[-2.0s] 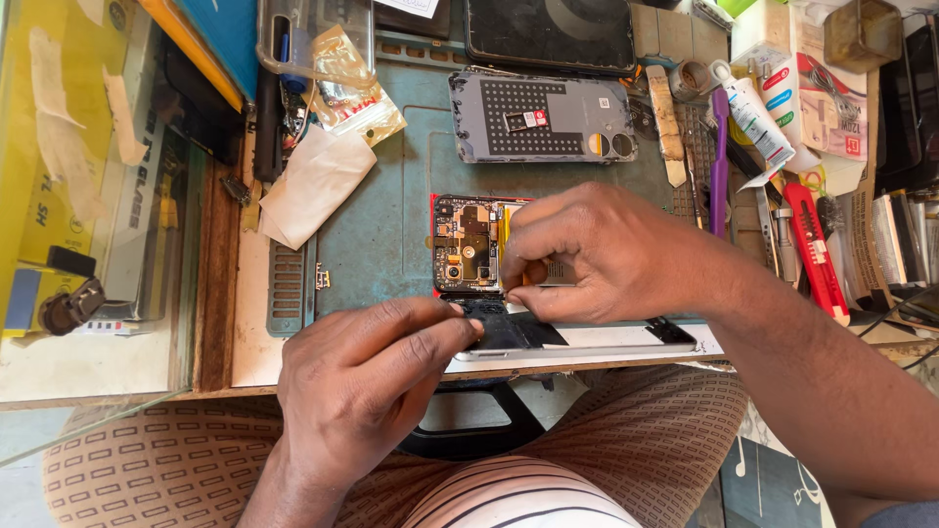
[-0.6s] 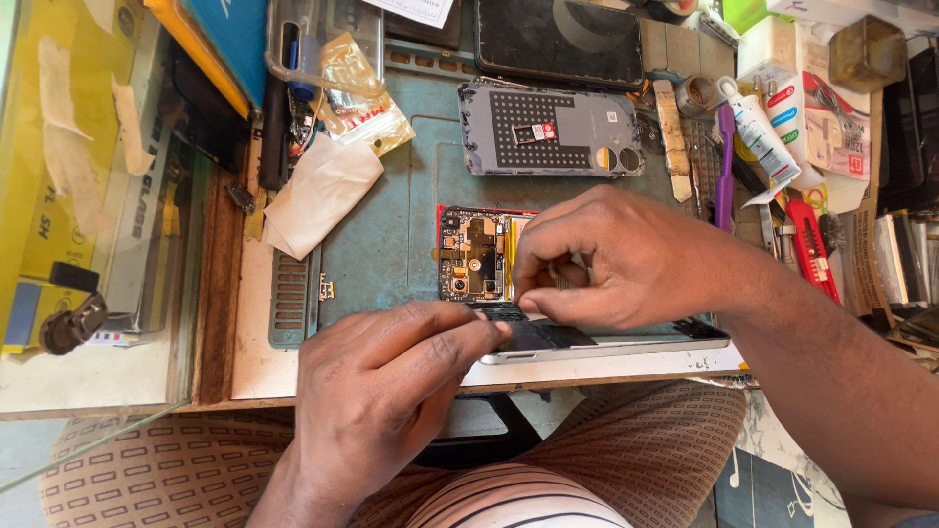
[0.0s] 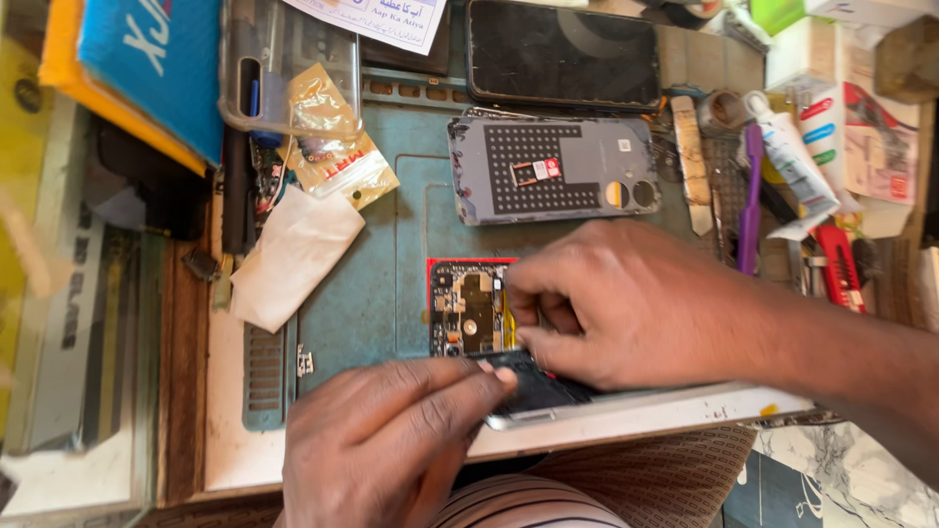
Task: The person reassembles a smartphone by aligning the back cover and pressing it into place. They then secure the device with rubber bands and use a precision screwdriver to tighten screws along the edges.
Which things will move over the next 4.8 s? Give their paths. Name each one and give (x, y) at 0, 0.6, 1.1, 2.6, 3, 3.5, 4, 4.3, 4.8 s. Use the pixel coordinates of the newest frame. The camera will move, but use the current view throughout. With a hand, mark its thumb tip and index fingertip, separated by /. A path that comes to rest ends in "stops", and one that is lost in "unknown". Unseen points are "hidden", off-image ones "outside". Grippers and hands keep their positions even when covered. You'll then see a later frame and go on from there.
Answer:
phone rear frame with silver rim: (587, 396) (570, 375) (548, 377) (558, 377) (567, 373) (555, 382) stops
left hand: (479, 412)/(494, 375) (528, 434)/(494, 366) (501, 438)/(476, 375) (471, 437)/(483, 384) (469, 427)/(486, 388) (473, 429)/(485, 384) (467, 422)/(481, 385) (459, 428)/(478, 378) (464, 420)/(471, 369)
right hand: (529, 341)/(552, 327) (523, 342)/(532, 314) (514, 342)/(537, 314) (504, 335)/(543, 321) (505, 336)/(553, 328) (531, 345)/(539, 320) (520, 341)/(510, 324) (531, 327)/(524, 316) (532, 355)/(537, 334)

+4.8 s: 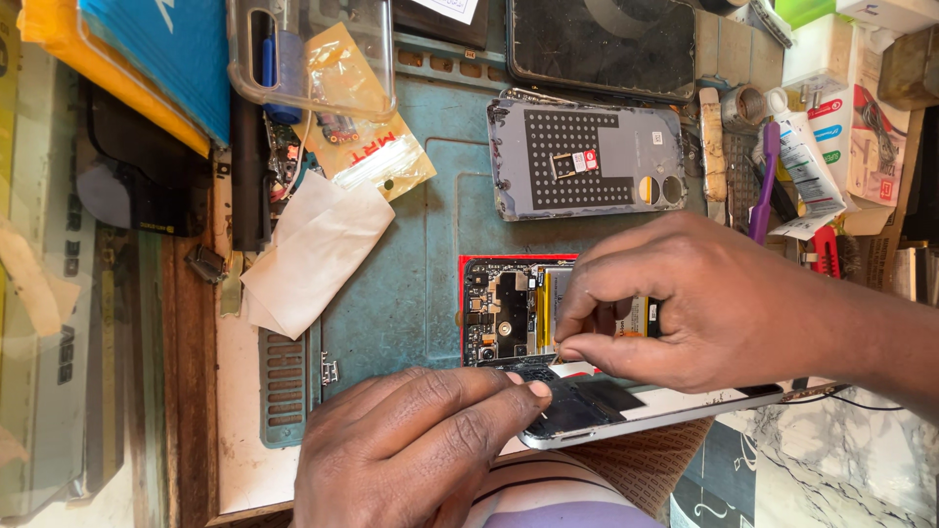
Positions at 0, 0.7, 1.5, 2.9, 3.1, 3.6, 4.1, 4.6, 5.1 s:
opened smartphone with exposed battery: (540, 308) (540, 308) (540, 308) (540, 308) (540, 308) (540, 308) (540, 308) (540, 308) (565, 302)
phone rear frame with silver rim: (624, 403) (615, 404) (615, 398) (621, 405) (621, 403) (623, 403) (640, 418) (608, 404) (618, 428)
left hand: (515, 444)/(531, 394) (505, 442)/(528, 394) (513, 442)/(532, 394) (508, 458)/(530, 405) (510, 457)/(528, 406) (508, 455)/(530, 409) (505, 435)/(513, 396) (514, 436)/(510, 367) (518, 461)/(504, 415)
right hand: (577, 365)/(577, 340) (551, 350)/(553, 325) (541, 333)/(555, 313) (553, 327)/(557, 311) (543, 332)/(558, 316) (527, 338)/(564, 327) (608, 354)/(583, 340) (675, 391)/(668, 329) (634, 463)/(668, 344)

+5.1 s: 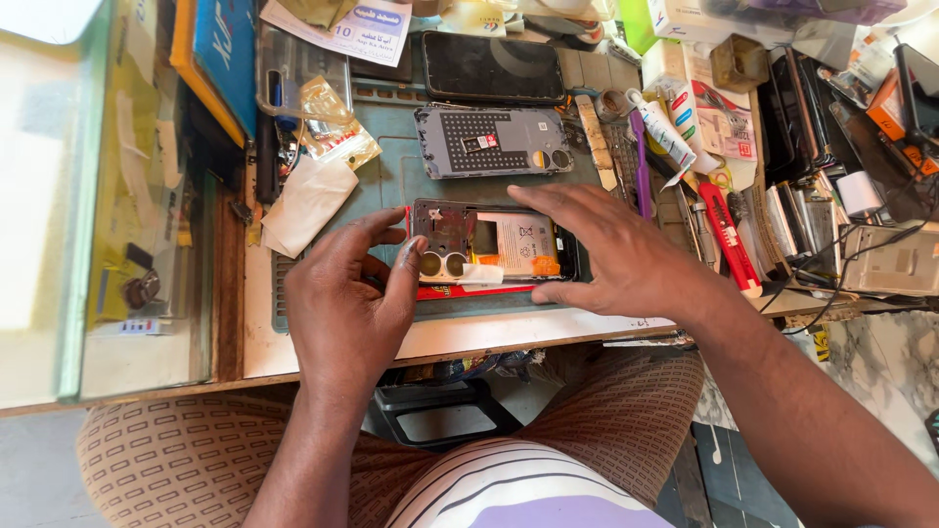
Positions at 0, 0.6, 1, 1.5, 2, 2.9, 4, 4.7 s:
opened smartphone with exposed battery: (502, 246) (496, 231) (498, 216) (507, 254) (534, 256) (504, 246) (498, 259) (513, 287)
phone rear frame with silver rim: (493, 242) (492, 232) (500, 220) (511, 266) (536, 268) (517, 256) (518, 260) (538, 288)
left hand: (417, 246)/(402, 213) (463, 296)/(462, 291) (485, 302)/(472, 259) (402, 281)/(518, 211) (485, 251)/(543, 229) (479, 224)/(522, 228) (476, 238)/(524, 182) (497, 253)/(536, 244)
right hand: (538, 304)/(519, 190) (537, 291)/(512, 177) (544, 282)/(530, 187) (547, 343)/(547, 241) (558, 358)/(564, 252) (573, 318)/(570, 285) (620, 298)/(595, 330) (607, 380)/(588, 389)

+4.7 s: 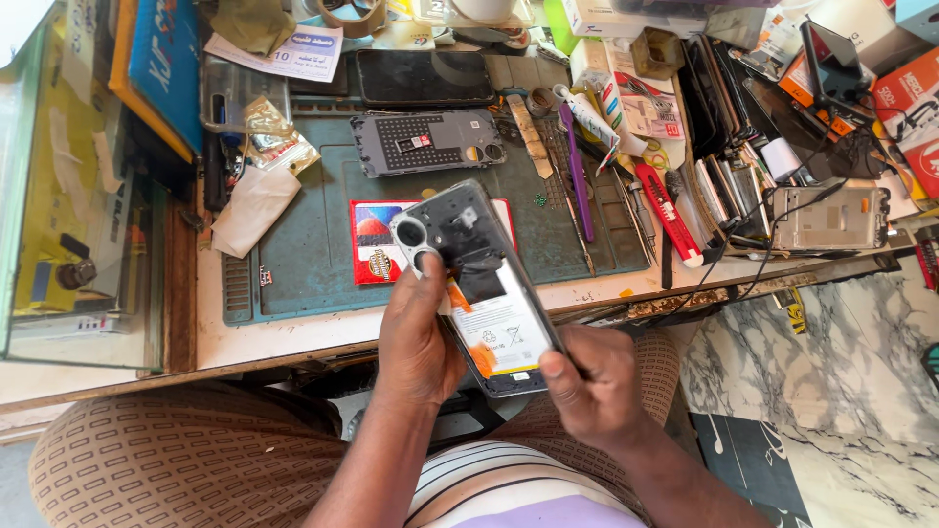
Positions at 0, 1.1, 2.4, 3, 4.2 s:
opened smartphone with exposed battery: (483, 290) (506, 379) (548, 465) (533, 487) (492, 481)
phone rear frame with silver rim: (478, 282) (505, 369) (548, 465) (533, 488) (492, 483)
left hand: (427, 249)/(474, 238) (497, 345)/(498, 351) (565, 511)/(526, 469) (520, 510)/(509, 484) (486, 510)/(495, 464)
right hand: (553, 366)/(546, 380) (532, 406)/(603, 393) (555, 483)/(595, 472) (544, 502)/(546, 467) (525, 488)/(529, 459)

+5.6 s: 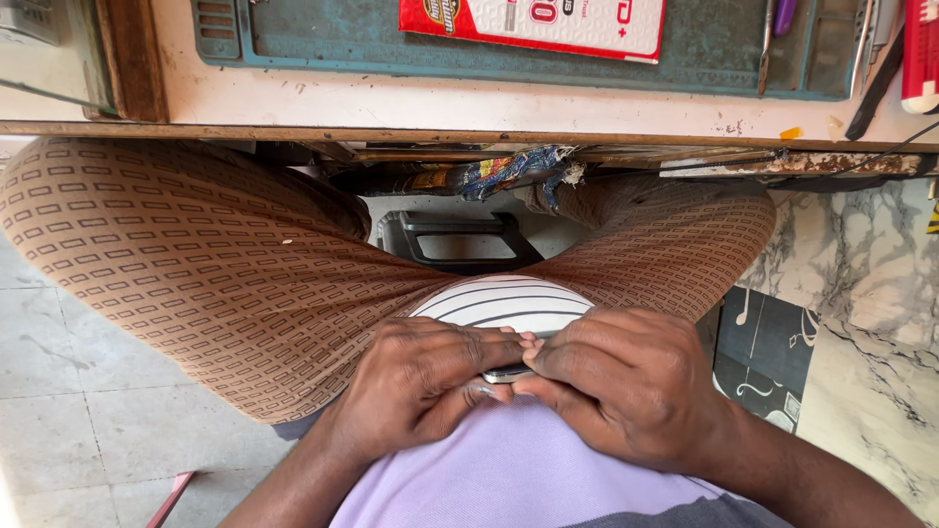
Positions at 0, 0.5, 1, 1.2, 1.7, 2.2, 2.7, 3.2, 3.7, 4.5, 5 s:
opened smartphone with exposed battery: (509, 373) (528, 322) (570, 311) (590, 315) (606, 278) (597, 255) (579, 318) (565, 322) (565, 320) (648, 248) (631, 238)
phone rear frame with silver rim: (509, 374) (528, 319) (581, 313) (599, 315) (589, 269) hidden hidden hidden hidden hidden hidden
left hand: (510, 394)/(522, 350) (476, 331)/(486, 319) (509, 325)/(522, 225) (534, 375)/(580, 236) (576, 352)/(598, 315) (536, 250)/(559, 230) (546, 343)/(557, 314) (513, 336)/(550, 305) (498, 344)/(507, 323) (602, 345)/(608, 156) (611, 350)/(589, 174)
right hand: (517, 388)/(538, 365) (607, 326)/(587, 305) (637, 280)/(612, 259) (659, 249)/(620, 254) (665, 274)/(653, 240) (671, 248)/(656, 204) (592, 346)/(590, 282) (587, 335)/(588, 302) (633, 325)/(622, 290) (818, 214)/(683, 124) (671, 314)/(706, 110)

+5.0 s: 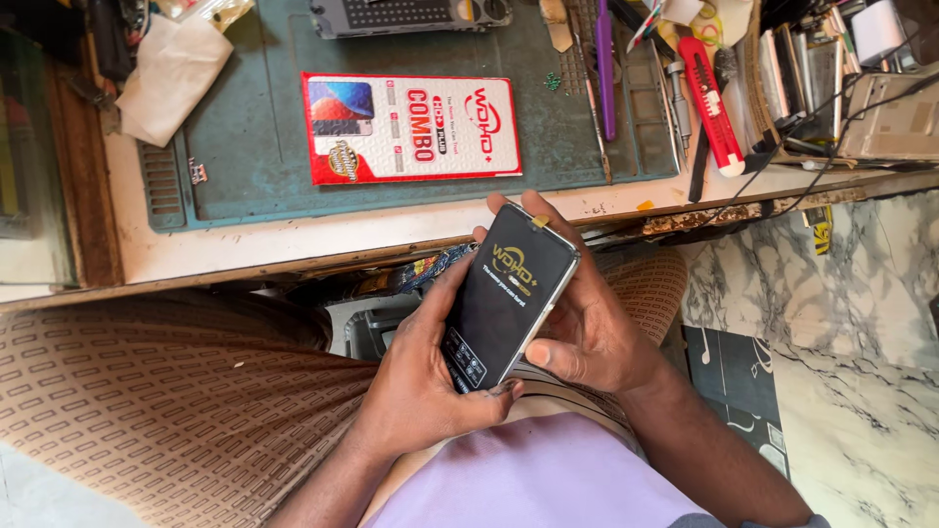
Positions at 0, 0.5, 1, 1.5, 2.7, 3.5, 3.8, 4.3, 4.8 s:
opened smartphone with exposed battery: (506, 298) (519, 306) (520, 308) (520, 308) (470, 342) (466, 348) (468, 347) (439, 309) (401, 320)
phone rear frame with silver rim: hidden hidden hidden hidden (472, 333) (467, 337) (470, 337) (436, 301) (394, 310)
left hand: (516, 391)/(474, 254) (512, 399)/(476, 255) (510, 397)/(476, 254) (520, 410)/(485, 256) (410, 323)/(522, 320) (397, 297)/(510, 315) (407, 299)/(507, 315) (364, 328)/(459, 244) (284, 317)/(419, 236)
right hand: (532, 350)/(534, 198) (537, 367)/(546, 203) (535, 364)/(548, 209) (553, 362)/(552, 201) (519, 302)/(517, 227) (516, 303)/(508, 234) (510, 306)/(509, 234) (472, 396)/(500, 270) (477, 398)/(442, 353)

